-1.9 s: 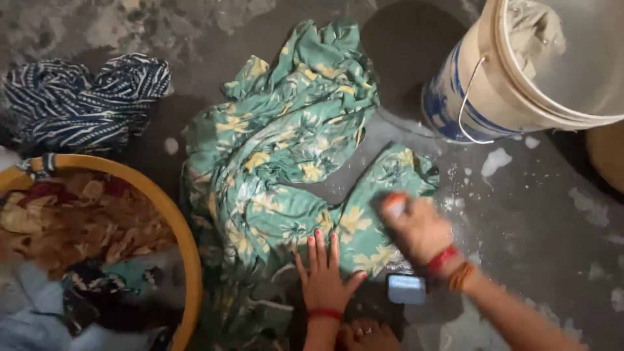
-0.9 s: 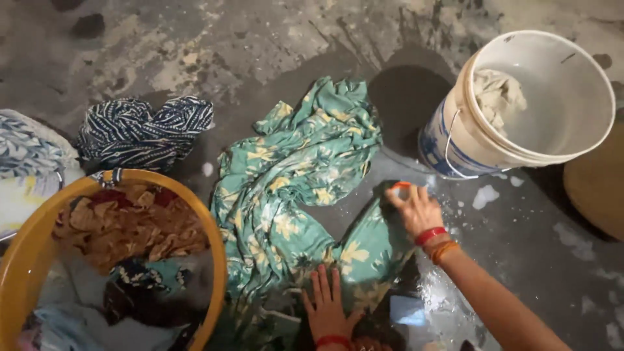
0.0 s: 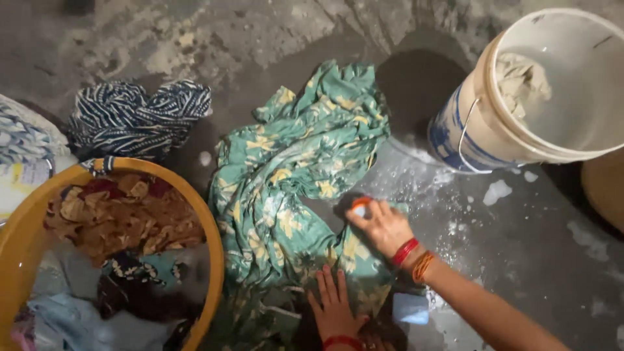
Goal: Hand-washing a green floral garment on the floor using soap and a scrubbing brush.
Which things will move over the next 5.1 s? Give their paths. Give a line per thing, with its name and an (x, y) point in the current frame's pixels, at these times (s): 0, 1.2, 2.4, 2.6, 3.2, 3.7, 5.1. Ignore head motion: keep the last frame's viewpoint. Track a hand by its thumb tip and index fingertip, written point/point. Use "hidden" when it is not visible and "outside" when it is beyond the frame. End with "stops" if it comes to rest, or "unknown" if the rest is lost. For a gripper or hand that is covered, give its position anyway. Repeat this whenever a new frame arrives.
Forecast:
orange scrubbing brush: (364, 210) (403, 189) (391, 193) (369, 269) (400, 216) (449, 221) (355, 254)
left hand: (368, 319)/(336, 270) (371, 310)/(358, 272) (364, 306)/(353, 274) (366, 304)/(355, 275) (365, 305)/(352, 271) (378, 313)/(373, 309) (317, 266)/(302, 258)
right hand: (367, 223)/(348, 212) (400, 204)/(381, 191) (385, 206)/(371, 190) (383, 258)/(364, 247) (406, 235)/(388, 215) (442, 236)/(449, 209) (351, 268)/(351, 256)

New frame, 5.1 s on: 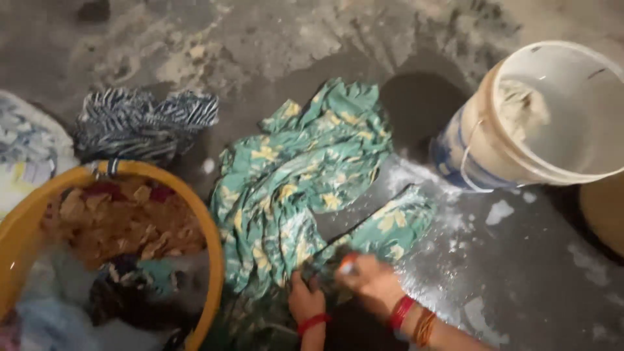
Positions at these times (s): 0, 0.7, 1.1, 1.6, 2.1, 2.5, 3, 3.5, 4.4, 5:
green floral garment: (293, 190) (294, 190) (291, 190) (294, 192) (290, 197) (290, 196) (307, 208) (307, 200) (315, 207) (321, 206)
orange scrubbing brush: (352, 266) (421, 204) (371, 221) (403, 210) (379, 216) (371, 272) (445, 248) (415, 202) (409, 215) (368, 273)
left hand: (313, 277)/(298, 269) (313, 277)/(299, 271) (311, 278)/(298, 274) (313, 277)/(299, 272) (315, 280)/(304, 277) (336, 279)/(328, 262) (344, 316)/(350, 304) (355, 294)/(348, 272) (329, 302)/(332, 292) (330, 312)/(333, 305)
right hand: (349, 280)/(348, 268) (417, 213)/(407, 199) (378, 238)/(359, 223) (403, 224)/(390, 209) (377, 230)/(360, 214) (373, 294)/(345, 261) (445, 266)/(437, 217) (408, 214)/(406, 197) (406, 226)/(395, 210) (370, 276)/(378, 269)

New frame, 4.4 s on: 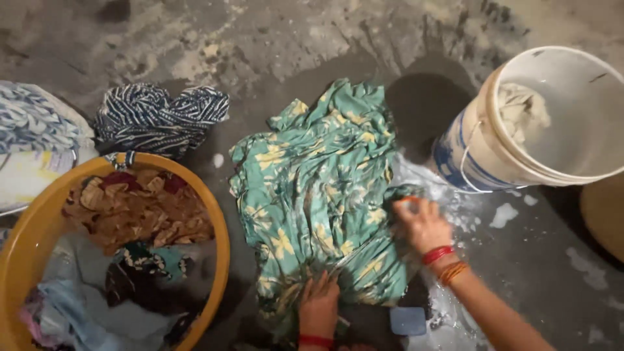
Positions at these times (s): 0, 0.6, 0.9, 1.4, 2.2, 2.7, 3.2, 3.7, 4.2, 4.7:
orange scrubbing brush: (410, 209) (370, 265) (409, 203) (407, 204) (373, 230) (393, 256) (369, 151) (428, 190) (441, 194) (441, 194)
left hand: (331, 291)/(335, 281) (332, 301)/(335, 295) (332, 302)/(335, 290) (333, 298)/(337, 289) (331, 296)/(334, 290) (288, 293)/(290, 294) (313, 264)/(305, 233) (372, 306)/(369, 281) (347, 203)/(345, 197) (364, 213)/(358, 189)
right hand: (408, 220)/(397, 203) (372, 268)/(380, 262) (406, 220)/(385, 204) (405, 219)/(389, 201) (380, 244)/(361, 236) (389, 263)/(382, 245) (364, 171)/(357, 150) (416, 200)/(432, 177) (392, 163)/(386, 151) (390, 162)/(388, 143)

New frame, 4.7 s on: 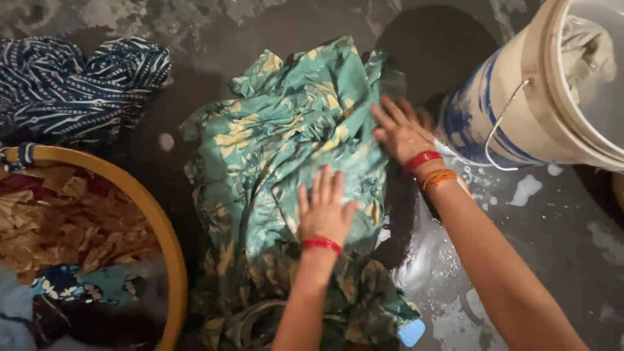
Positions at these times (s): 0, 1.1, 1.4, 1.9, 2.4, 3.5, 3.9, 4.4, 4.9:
green floral garment: (293, 190) (287, 186) (286, 171) (297, 194) (297, 201) (304, 197) (308, 190) (303, 195) (303, 194)
orange scrubbing brush: (456, 190) (456, 190) (456, 190) (456, 190) (456, 190) (376, 201) (373, 196) (347, 216) (344, 204)
blue soap bar: (411, 332) (411, 332) (417, 238) (365, 218) (384, 239) (408, 302) stops
left hand: (350, 205)/(342, 176) (380, 330)/(386, 315) (383, 348)/(384, 331) (354, 322)/(351, 306) (361, 312)/(349, 284) (350, 313)/(351, 292) (354, 306)/(354, 284) (353, 309)/(351, 286) (350, 305)/(348, 284)
right hand: (379, 139)/(378, 115) (436, 325)/(423, 310) (418, 268)/(397, 240) (368, 239)/(349, 225) (390, 249)/(383, 228) (386, 222)/(360, 209) (372, 215)/(350, 198) (361, 232)/(330, 218) (351, 220)/(331, 208)

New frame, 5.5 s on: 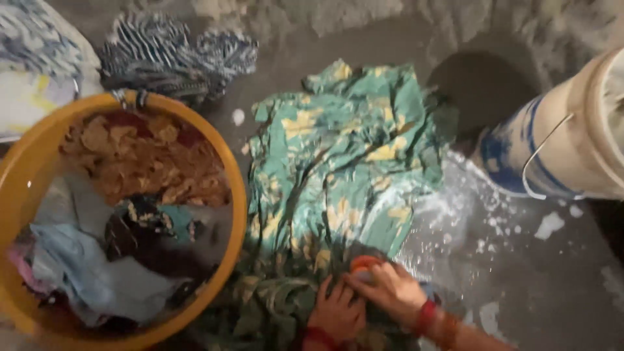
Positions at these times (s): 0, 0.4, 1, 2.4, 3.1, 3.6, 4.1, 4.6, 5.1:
green floral garment: (335, 197) (331, 203) (325, 200) (334, 193) (320, 196) (325, 201) (326, 208) (328, 201) (326, 203)
orange scrubbing brush: (368, 270) (386, 218) (381, 249) (514, 276) stops
left hand: (361, 310)/(363, 292) (361, 316)/(362, 292) (377, 251)/(387, 237) (364, 316)/(367, 288) (354, 312)/(360, 292) (355, 315)/(362, 293) (356, 325)/(363, 302) (359, 320)/(364, 295) (354, 315)/(360, 287)
right hand: (374, 273)/(364, 259) (391, 232)/(371, 206) (353, 297)/(349, 283) (397, 210)/(408, 196) (356, 250)/(357, 247) (352, 258)/(355, 256) (348, 256)/(352, 255) (390, 209)/(398, 200) (367, 221)/(369, 222)

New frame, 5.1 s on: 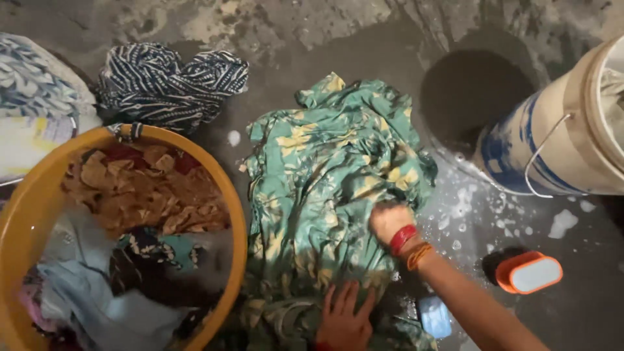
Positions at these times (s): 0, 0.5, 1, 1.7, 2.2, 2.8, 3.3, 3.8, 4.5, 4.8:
right hand: (375, 222)/(376, 222) (359, 260)/(359, 260) (365, 276)/(367, 273) (410, 207)/(413, 201) (368, 251)/(368, 251) (363, 237)/(362, 235) (373, 215)/(375, 215) (381, 220)/(382, 218) (366, 219)/(369, 219) (360, 270)/(355, 264)

